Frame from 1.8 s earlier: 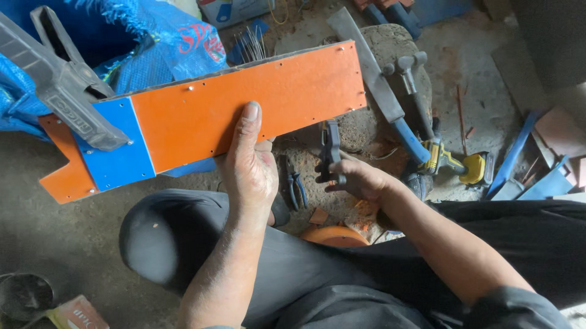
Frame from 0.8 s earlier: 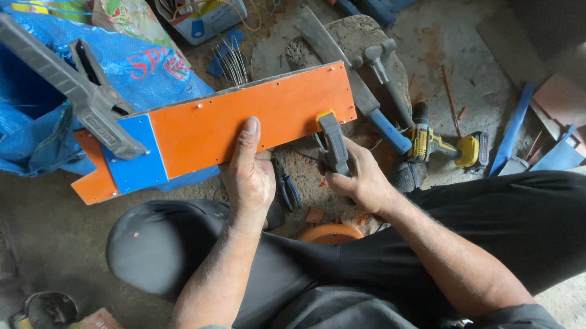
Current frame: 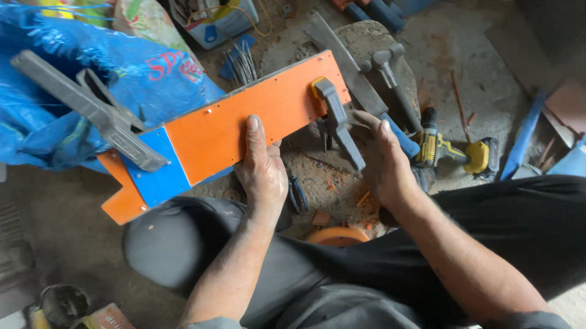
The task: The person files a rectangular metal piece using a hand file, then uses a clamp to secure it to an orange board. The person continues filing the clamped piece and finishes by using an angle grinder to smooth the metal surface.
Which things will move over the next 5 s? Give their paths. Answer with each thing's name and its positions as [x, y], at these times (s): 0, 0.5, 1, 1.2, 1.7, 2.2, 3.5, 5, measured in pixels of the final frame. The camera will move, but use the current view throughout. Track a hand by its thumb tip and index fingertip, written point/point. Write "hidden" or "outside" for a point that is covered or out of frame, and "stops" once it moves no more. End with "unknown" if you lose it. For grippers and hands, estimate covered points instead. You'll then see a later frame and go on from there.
orange sheath panel with blue band: [229, 134] [293, 152] [354, 135] [348, 147] [263, 121] [271, 133] [278, 130] [210, 37]
large grey spring clamp: [99, 111] [202, 157] [313, 232] [313, 239] [313, 202] [270, 184] [270, 193] [239, 95]
grey spring clamp with yellow pads: [336, 121] [378, 107] [397, 52] [387, 66] [236, 53] [234, 81] [246, 61] outside
machete with blue handle: [364, 91] [364, 91] [364, 91] [364, 91] [364, 91] [364, 91] [364, 91] [406, 148]
left hand: [253, 126]/[251, 104] [330, 147]/[311, 124] [316, 144]/[353, 138] [315, 139]/[361, 145] [249, 111]/[279, 103] [229, 106]/[264, 107] [231, 97]/[275, 93] outside
right hand: [386, 132]/[357, 125] [354, 129]/[333, 131] [377, 105]/[368, 105] [364, 113]/[357, 111] [353, 124]/[338, 128] [365, 135]/[337, 146] [364, 181]/[351, 158] [455, 237]/[473, 217]

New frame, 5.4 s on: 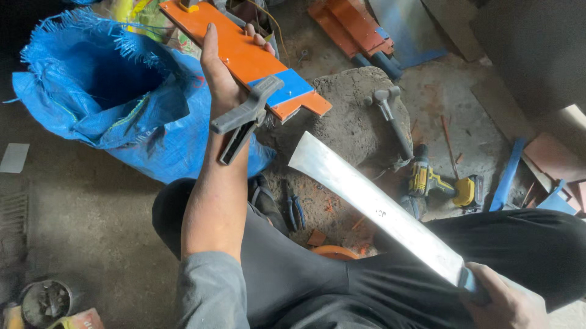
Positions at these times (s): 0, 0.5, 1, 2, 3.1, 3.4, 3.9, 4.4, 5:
orange sheath panel with blue band: [247, 58] [246, 62] [247, 63] [257, 62] [253, 81] [256, 92] [257, 91] [273, 100] [276, 106]
large grey spring clamp: [247, 113] [250, 124] [259, 134] [276, 136] [278, 153] [274, 161] [274, 161] [289, 168] [292, 172]
grey spring clamp with yellow pads: [203, 3] hidden hidden hidden [208, 23] [222, 28] [229, 30] [253, 35] [258, 40]
machete with blue handle: [394, 219] [387, 203] [386, 199] [359, 177] [351, 180] [348, 188] [338, 184] [335, 184] [330, 181]
left hand: [206, 27]/[242, 28] [210, 30]/[239, 28] [206, 31]/[236, 27] [213, 36]/[238, 22] [177, 43]/[222, 32] [181, 45]/[224, 36] [185, 45]/[228, 40] [208, 49]/[247, 45] [218, 56]/[253, 52]
right hand: [464, 293]/[469, 263] [452, 271]/[463, 249] [437, 268]/[449, 249] [392, 253]/[406, 234] [412, 274]/[415, 245] [415, 282]/[412, 250] [399, 277]/[399, 245] [375, 254]/[374, 222] [341, 218]/[344, 183]

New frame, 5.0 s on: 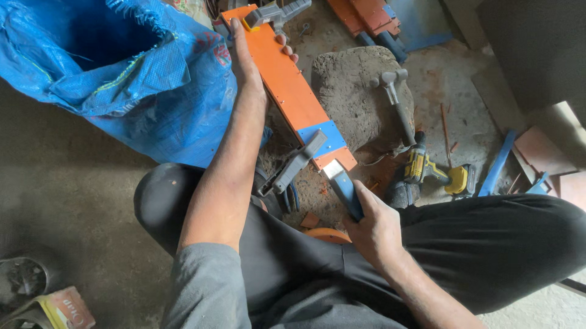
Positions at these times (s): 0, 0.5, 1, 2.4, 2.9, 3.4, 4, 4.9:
orange sheath panel with blue band: [286, 90] [285, 83] [293, 87] [273, 78] [284, 82] [298, 88] [292, 92] [287, 84]
large grey spring clamp: [295, 163] [300, 158] [304, 158] [278, 141] [292, 148] [305, 157] [297, 154] [287, 147]
grey spring clamp with yellow pads: [275, 14] [266, 7] [275, 15] hidden [252, 29] [282, 25] [276, 34] [279, 36]
machete with blue handle: [337, 175] [343, 168] [344, 170] [377, 218] [348, 179] [345, 171] [337, 169] [377, 218]
left hand: [229, 25]/[268, 27] [217, 25]/[260, 19] [267, 41]/[259, 31] [240, 34]/[214, 19] [254, 33]/[227, 18] [274, 40]/[242, 19] [269, 42]/[241, 28] [261, 39]/[232, 24]
right hand: [346, 215]/[354, 180] [347, 195]/[353, 169] [347, 192]/[353, 168] [439, 323]/[442, 287] [397, 271]/[403, 240] [350, 191]/[356, 172] [340, 197]/[349, 167] [430, 321]/[437, 288]

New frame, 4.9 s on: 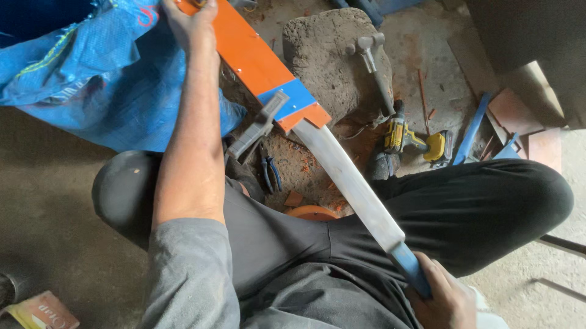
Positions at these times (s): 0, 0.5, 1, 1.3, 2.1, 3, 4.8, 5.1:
orange sheath panel with blue band: [252, 55] [267, 68] [269, 62] [253, 47] [239, 44] [281, 57] [201, 33] [228, 40]
large grey spring clamp: [259, 125] [276, 135] [275, 132] [258, 122] [236, 147] [259, 128] [285, 176] [278, 175]
machete with blue handle: [355, 190] [329, 154] [320, 147] [320, 149] [476, 41] [405, 61] stops
left hand: [217, 3]/outside [234, 15]/outside [233, 1]/outside outside outside [293, 13]/outside outside/[109, 18] outside
right hand: [410, 283]/[416, 252] [362, 213]/[364, 185] [323, 176]/[332, 146] [361, 228]/[369, 194] [498, 119]/[513, 110] [438, 32]/outside [285, 159]/[294, 137] [295, 134]/[306, 67]

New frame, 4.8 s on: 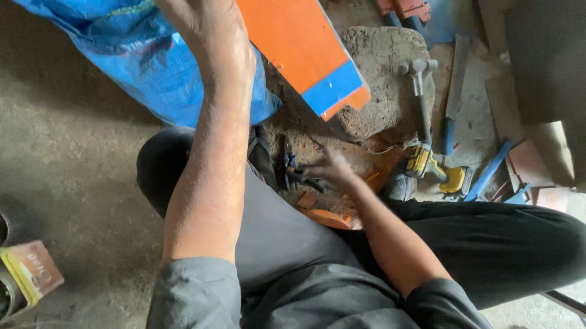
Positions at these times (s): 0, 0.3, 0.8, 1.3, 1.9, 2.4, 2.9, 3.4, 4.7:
orange sheath panel with blue band: [293, 32] [315, 45] [355, 31] [422, 45] [410, 62] [405, 57] [408, 48] [401, 66] [407, 80]
grey rectangular plate: hidden hidden hidden [338, 33] [346, 32] [342, 24] [338, 20] [350, 42] [354, 49]
large grey spring clamp: [307, 181] [320, 187] hidden hidden hidden hidden hidden hidden hidden
left hand: outside outside [309, 23]/[363, 18] [307, 4]/[328, 5] outside/[338, 3] outside outside outside outside/[373, 13]
right hand: [313, 165]/[325, 144] [347, 150]/[380, 88] [358, 167]/[383, 98] [446, 132]/[411, 94] [441, 112]/[401, 99] [438, 109]/[398, 99] [435, 110]/[396, 97] [434, 107]/[392, 97] [432, 106]/[402, 97]

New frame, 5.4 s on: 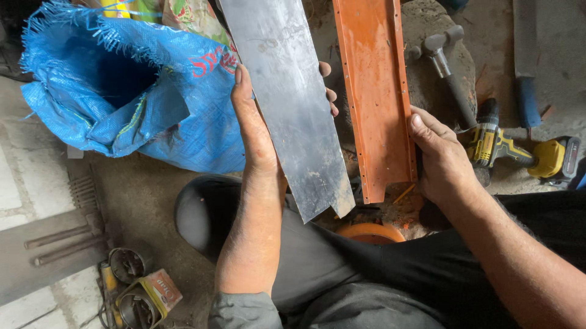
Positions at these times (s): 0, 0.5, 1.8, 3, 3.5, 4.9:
grey rectangular plate: [288, 99] [293, 97] [268, 82] [255, 88] [252, 101] [461, 115]
angle grinder: hidden hidden hidden [538, 267] [548, 299] outside
left hand: [233, 70]/[304, 50] [242, 71]/[309, 53] [223, 76]/[284, 55] [224, 84]/[274, 62] [205, 98]/[266, 61] [433, 197]/[413, 138]
right hand: [414, 117]/[394, 108] [404, 116]/[393, 112] outside [506, 214]/[511, 197] [568, 166]/[579, 143] [526, 60]/[473, 44]

